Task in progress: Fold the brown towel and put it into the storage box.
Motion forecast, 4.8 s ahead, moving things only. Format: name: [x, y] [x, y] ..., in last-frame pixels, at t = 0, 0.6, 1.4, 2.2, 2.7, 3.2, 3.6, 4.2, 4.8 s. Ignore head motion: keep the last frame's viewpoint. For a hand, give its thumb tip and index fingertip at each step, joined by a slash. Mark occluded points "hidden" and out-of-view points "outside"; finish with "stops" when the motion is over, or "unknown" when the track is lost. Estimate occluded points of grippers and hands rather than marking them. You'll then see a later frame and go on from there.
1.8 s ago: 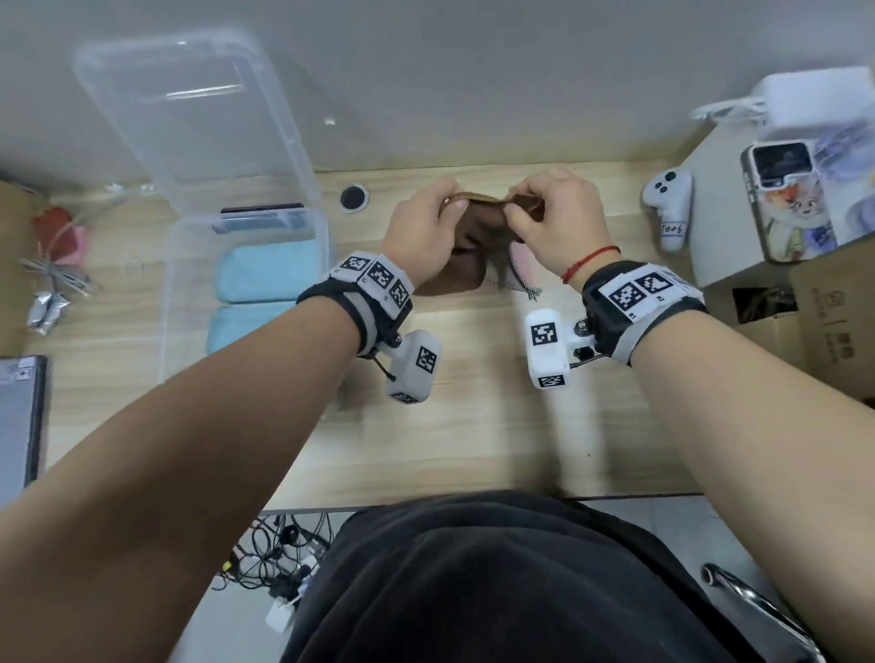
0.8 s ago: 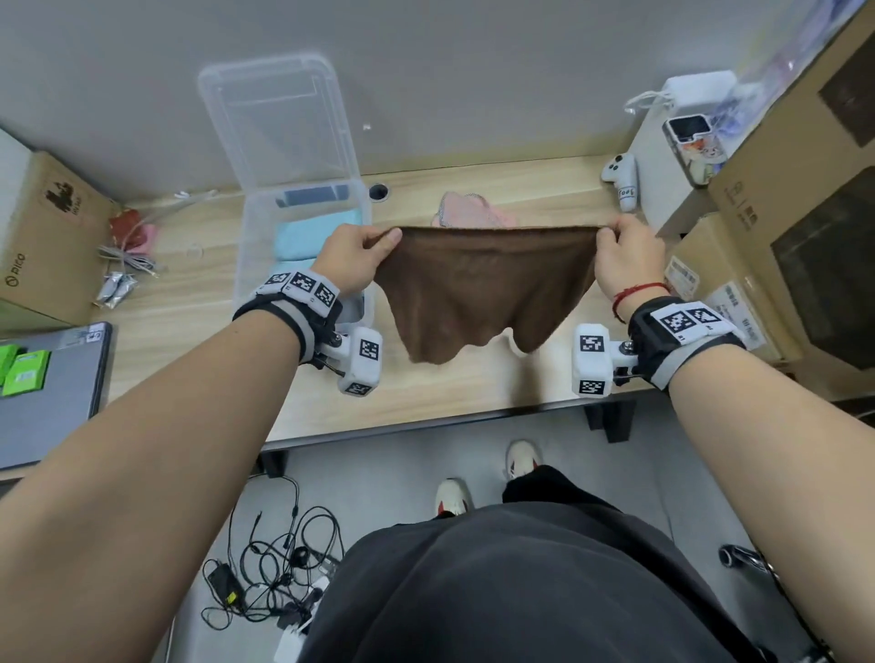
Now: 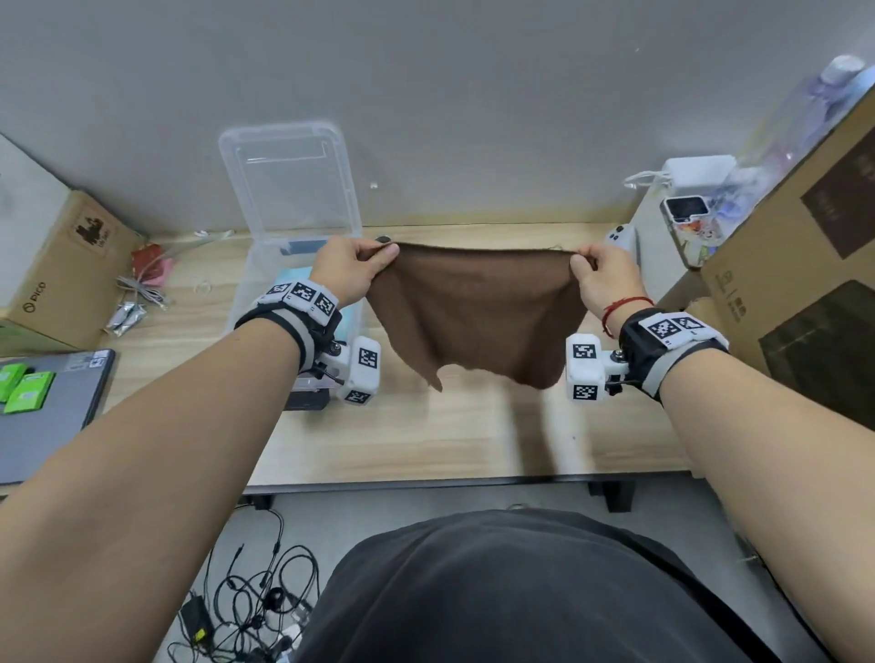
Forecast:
brown towel: [477, 309] [487, 321] [484, 388] [498, 382] [490, 388] [473, 387] [430, 383] [438, 388] [448, 409]
left hand: [397, 244]/[398, 258] [413, 320]/[403, 334] [418, 371]/[417, 377] [449, 373]/[442, 347] [496, 409]/[505, 387] [437, 414]/[433, 402] [439, 420]/[421, 397] [410, 404]/[404, 409] [409, 444]/[426, 424]
right hand: [574, 257]/[569, 262] [561, 312]/[558, 322] [550, 365]/[548, 371] [538, 379]/[572, 375] [546, 389]/[554, 394] [509, 373]/[522, 365] [432, 376]/[440, 370] [448, 383]/[449, 385] [473, 472]/[472, 429]

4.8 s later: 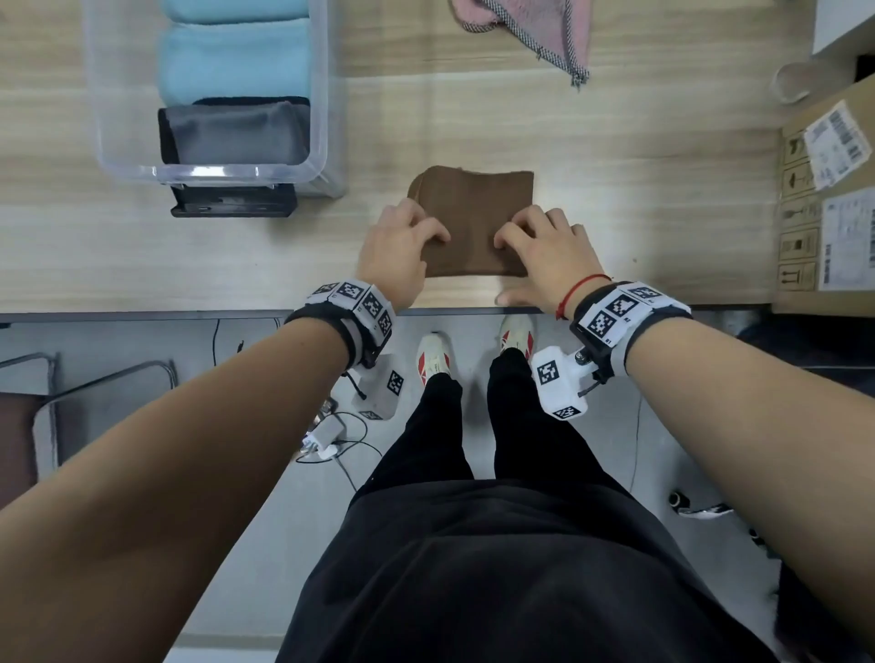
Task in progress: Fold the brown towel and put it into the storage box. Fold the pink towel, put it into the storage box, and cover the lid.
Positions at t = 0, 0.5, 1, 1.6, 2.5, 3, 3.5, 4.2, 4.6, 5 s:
brown towel: [472, 219] [489, 264] [492, 251] [494, 243] [544, 194] outside outside [231, 53] [230, 55] [212, 46]
left hand: [417, 265]/[440, 238] [457, 339]/[462, 285] [450, 253]/[442, 259] [450, 222]/[432, 241] [492, 224]/[510, 183] outside/[391, 0] outside [181, 23]/[180, 13] [182, 64]/[200, 53] outside
right hand: [501, 303]/[503, 247] [531, 302]/[529, 291] [540, 251]/[541, 250] [544, 222]/[561, 219] [575, 140]/[614, 130] outside outside outside/[281, 4] [289, 64]/[290, 68] outside

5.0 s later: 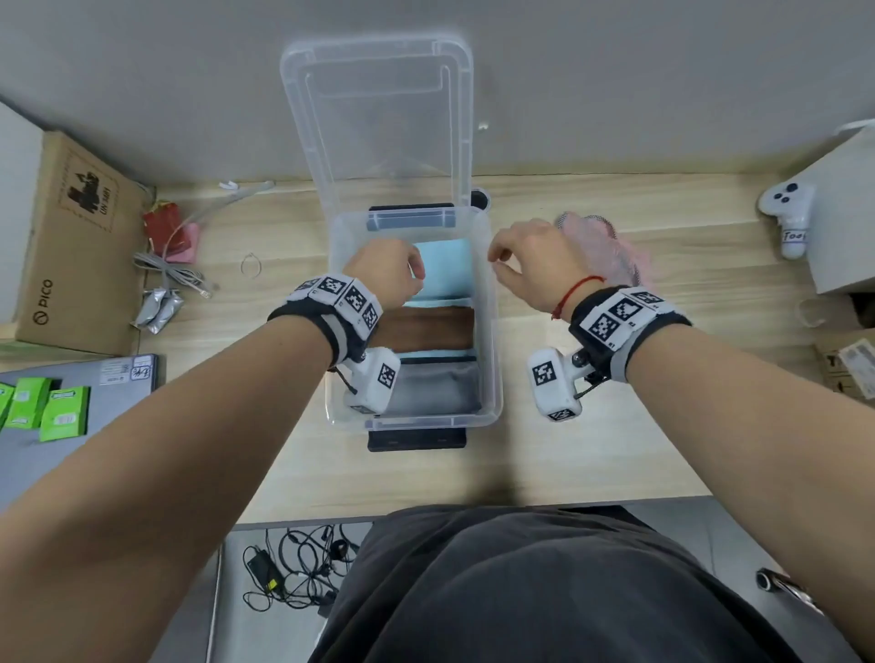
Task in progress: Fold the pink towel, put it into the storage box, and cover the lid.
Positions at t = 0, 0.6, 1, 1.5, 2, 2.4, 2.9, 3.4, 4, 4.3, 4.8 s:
pink towel with checkered trim: [606, 247] [606, 247] [599, 249] [638, 256] [631, 317] [653, 341] [666, 251] [614, 352] [598, 356] [600, 355] [609, 358]
left hand: [416, 280]/[421, 280] [575, 277]/[576, 279] [595, 286]/[597, 263] [658, 245]/[639, 232] [636, 268]/[631, 286] [596, 347]/[557, 358] [634, 213]/[622, 250] [579, 351]/[567, 382] [556, 323]/[547, 337] [554, 337]/[549, 318] [620, 390]/[611, 358]
right hand: [497, 262]/[493, 262] [650, 304]/[669, 289] [655, 273]/[646, 267] [693, 185]/[695, 186] [683, 298]/[679, 291] [799, 278]/[806, 327] [843, 208]/[827, 253] [701, 358]/[710, 387] [675, 328]/[673, 330] [656, 351]/[681, 330] [666, 364]/[686, 371]

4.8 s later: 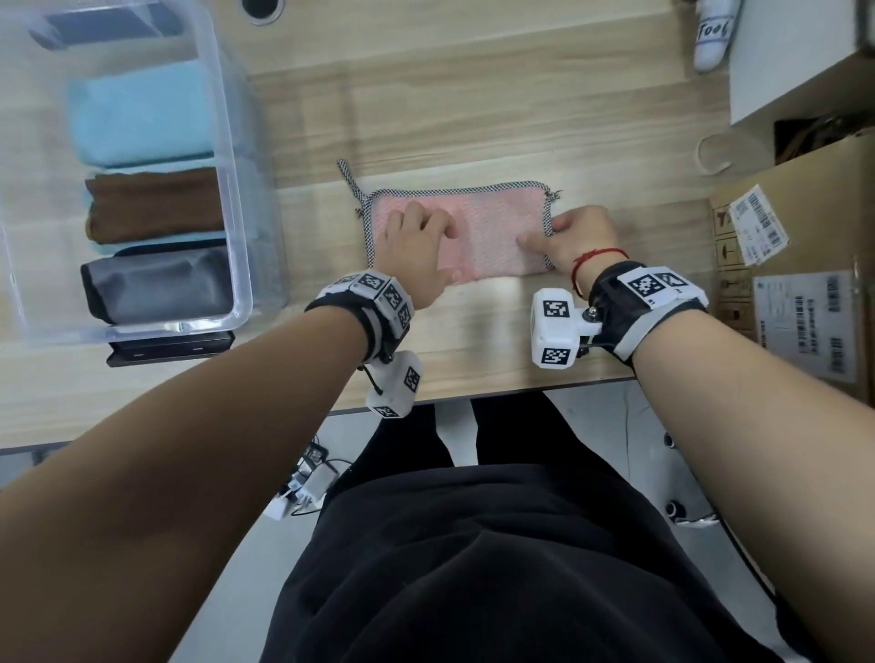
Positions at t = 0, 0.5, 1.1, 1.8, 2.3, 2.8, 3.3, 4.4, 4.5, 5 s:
pink towel with checkered trim: [462, 231] [417, 238] [398, 243] [414, 268] [417, 286] [423, 281] [430, 280] [94, 82] [100, 95] [134, 109]
left hand: [459, 272]/[448, 232] [401, 282]/[388, 256] [386, 285]/[367, 258] [403, 328]/[403, 287] [386, 303]/[400, 295] [400, 281]/[382, 263] [399, 273]/[390, 260] [38, 66]/[12, 36] [42, 84]/[18, 49] [66, 106]/[63, 92]
right hand: [516, 235]/[543, 242] [438, 223]/[443, 219] [424, 243]/[410, 242] [443, 307]/[434, 289] [427, 326]/[436, 302] [454, 269]/[463, 280] [462, 274]/[459, 266] [132, 51]/[134, 29] [140, 61]/[128, 28] [185, 77]/[172, 52]

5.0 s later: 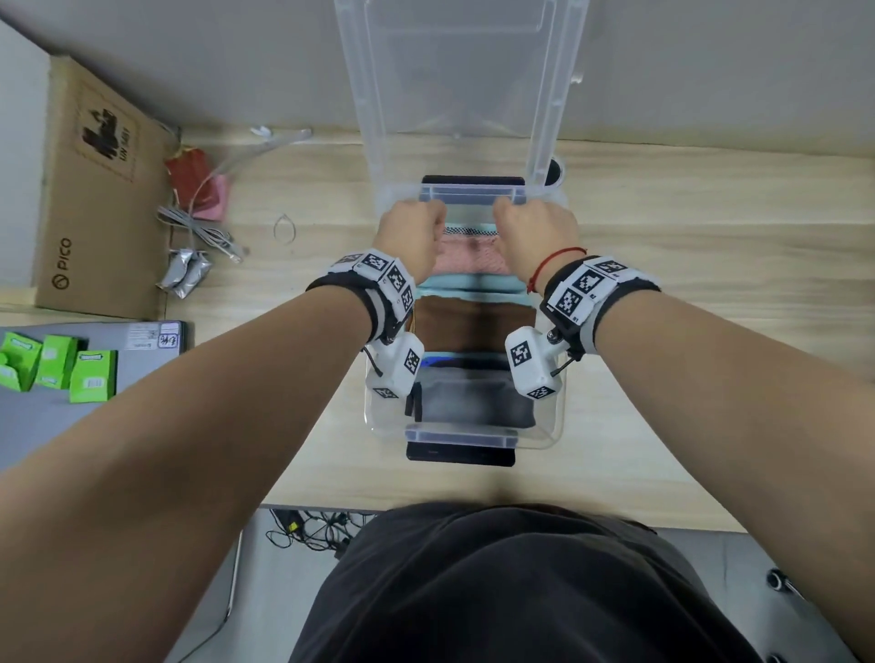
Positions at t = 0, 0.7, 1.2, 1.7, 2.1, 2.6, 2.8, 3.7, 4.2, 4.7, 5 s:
clear plastic storage box: [466, 317] [466, 317] [466, 317] [466, 317] [466, 317] [466, 317] [466, 317] [470, 332] [506, 330] [519, 333] [511, 331]
clear plastic box lid: [461, 85] [461, 85] [441, 69] [641, 120] [732, 228] [517, 309] [478, 310] [472, 321] [508, 322] [520, 325] [512, 323]
left hand: [421, 246]/[434, 240] [415, 186]/[427, 183] [375, 119]/[298, 89] [479, 201]/[432, 163] [606, 265]/[537, 229] [414, 287]/[405, 311] [379, 285]/[368, 301] [392, 277]/[376, 286] [466, 238]/[456, 230] [565, 324]/[518, 192] [566, 323]/[517, 193]
right hand: [515, 236]/[511, 218] [537, 117]/[567, 98] [549, 81]/[556, 76] [736, 93]/[773, 83] outside [648, 236]/[634, 265] [588, 238]/[594, 268] [584, 283]/[583, 304] [614, 354]/[644, 245] [589, 329]/[656, 222] [571, 274]/[624, 230]

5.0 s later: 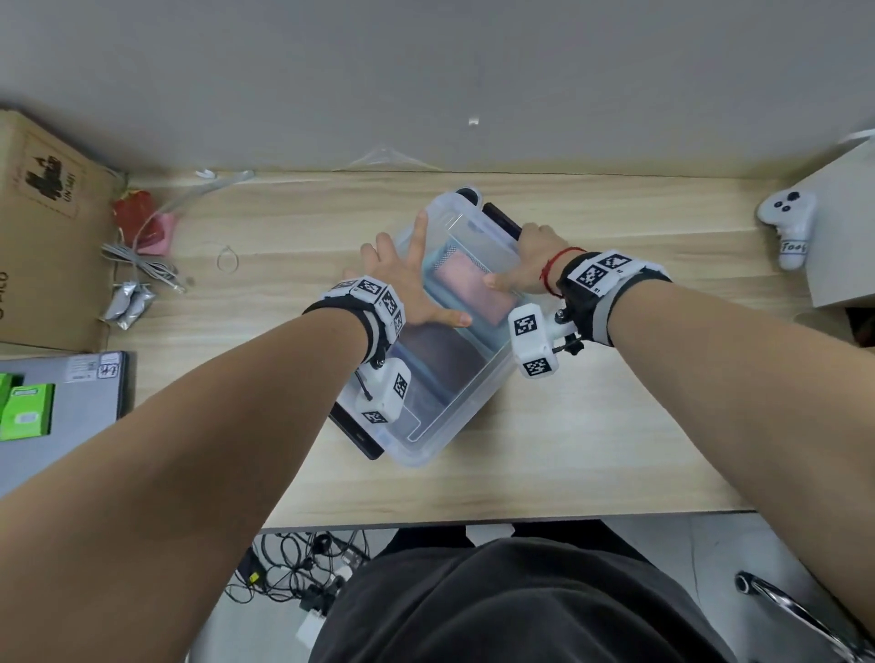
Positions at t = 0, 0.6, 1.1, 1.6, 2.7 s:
clear plastic storage box: [435, 335] [433, 335] [407, 324] [403, 315] [357, 232]
clear plastic box lid: [435, 328] [433, 329] [405, 321] [398, 313] [346, 221]
left hand: [475, 320]/[424, 211] [473, 317]/[423, 210] [349, 321]/[254, 309] [340, 341]/[274, 353] [336, 238]/[258, 179]
right hand: [481, 280]/[526, 241] [487, 279]/[515, 245] [472, 281]/[510, 253] [462, 289]/[502, 262] [416, 224]/[461, 225]

